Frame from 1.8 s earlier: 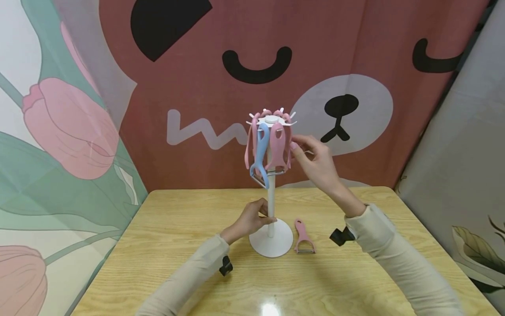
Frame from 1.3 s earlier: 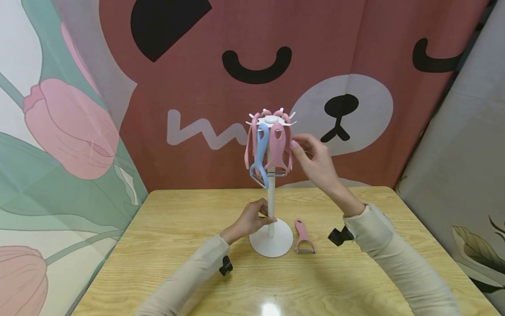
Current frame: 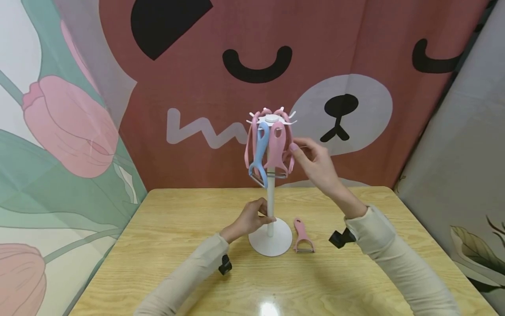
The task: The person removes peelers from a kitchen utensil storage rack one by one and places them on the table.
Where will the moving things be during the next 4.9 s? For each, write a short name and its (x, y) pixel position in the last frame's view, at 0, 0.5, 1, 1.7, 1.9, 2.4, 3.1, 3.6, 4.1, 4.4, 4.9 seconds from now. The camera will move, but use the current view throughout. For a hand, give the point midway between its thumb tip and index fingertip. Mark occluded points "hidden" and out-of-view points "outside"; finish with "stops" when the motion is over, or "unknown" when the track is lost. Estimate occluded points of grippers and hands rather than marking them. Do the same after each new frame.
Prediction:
pink peeler: (290, 146) (290, 145) (291, 145) (295, 141) (297, 139) (299, 138) (300, 138) (302, 139) (302, 143) (302, 145) (303, 150)
right hand: (293, 146) (293, 145) (294, 144) (298, 140) (298, 139) (301, 139) (302, 140) (304, 141) (304, 146) (304, 148) (304, 155)

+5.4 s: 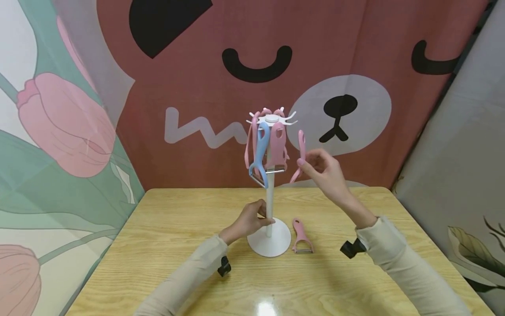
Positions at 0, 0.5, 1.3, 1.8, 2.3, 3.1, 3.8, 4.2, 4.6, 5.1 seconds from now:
pink peeler: (302, 157) (300, 164) (303, 170) (305, 173) (306, 178) (309, 185) (310, 190) (312, 194) (314, 197) (317, 200)
right hand: (304, 161) (301, 169) (304, 174) (306, 177) (307, 182) (311, 188) (313, 193) (316, 198) (317, 201) (319, 205)

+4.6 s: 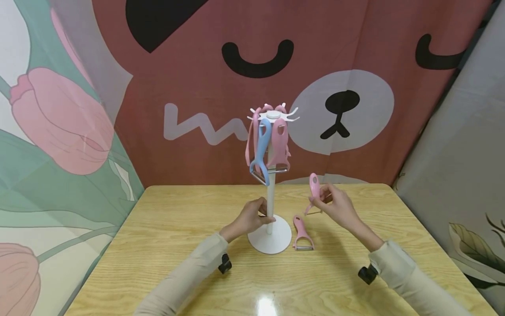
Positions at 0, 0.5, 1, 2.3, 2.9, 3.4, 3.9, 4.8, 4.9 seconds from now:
pink peeler: (316, 195) (318, 198) (320, 203) (321, 217) (321, 223) (322, 227) (322, 229) stops
right hand: (318, 199) (320, 202) (323, 207) (325, 220) (326, 226) (326, 230) stops

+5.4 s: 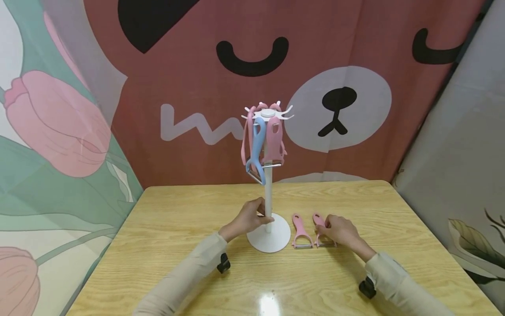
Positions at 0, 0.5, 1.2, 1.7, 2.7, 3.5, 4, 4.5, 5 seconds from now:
right hand: (325, 230) (324, 230) (324, 229) (324, 221) (321, 212) (315, 201) (313, 195) (313, 190) (312, 185)

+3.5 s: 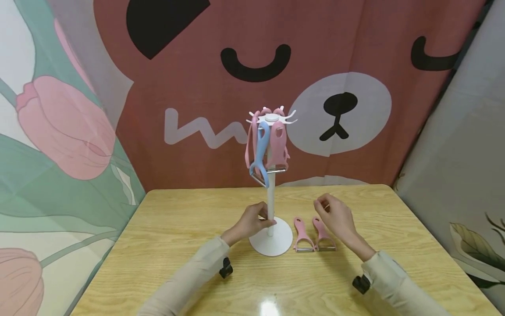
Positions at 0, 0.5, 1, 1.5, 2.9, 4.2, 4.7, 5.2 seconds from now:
right hand: (317, 204) (315, 197) (315, 193) (315, 188) (307, 175) (289, 163) (281, 159) (277, 157)

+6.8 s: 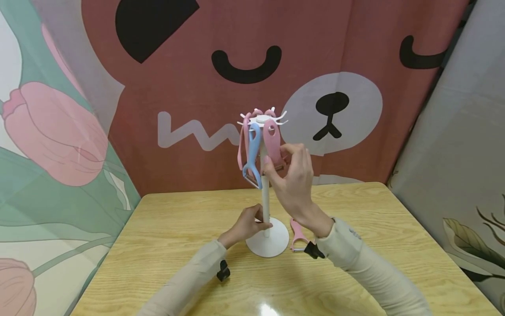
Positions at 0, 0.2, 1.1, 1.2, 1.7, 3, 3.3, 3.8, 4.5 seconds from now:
pink peeler: (273, 148) (273, 148) (277, 149) (278, 149) (282, 152) (298, 163) (301, 165) (306, 173) (310, 181)
right hand: (275, 154) (275, 154) (279, 155) (279, 156) (283, 159) (299, 169) (302, 171) (307, 178) (312, 186)

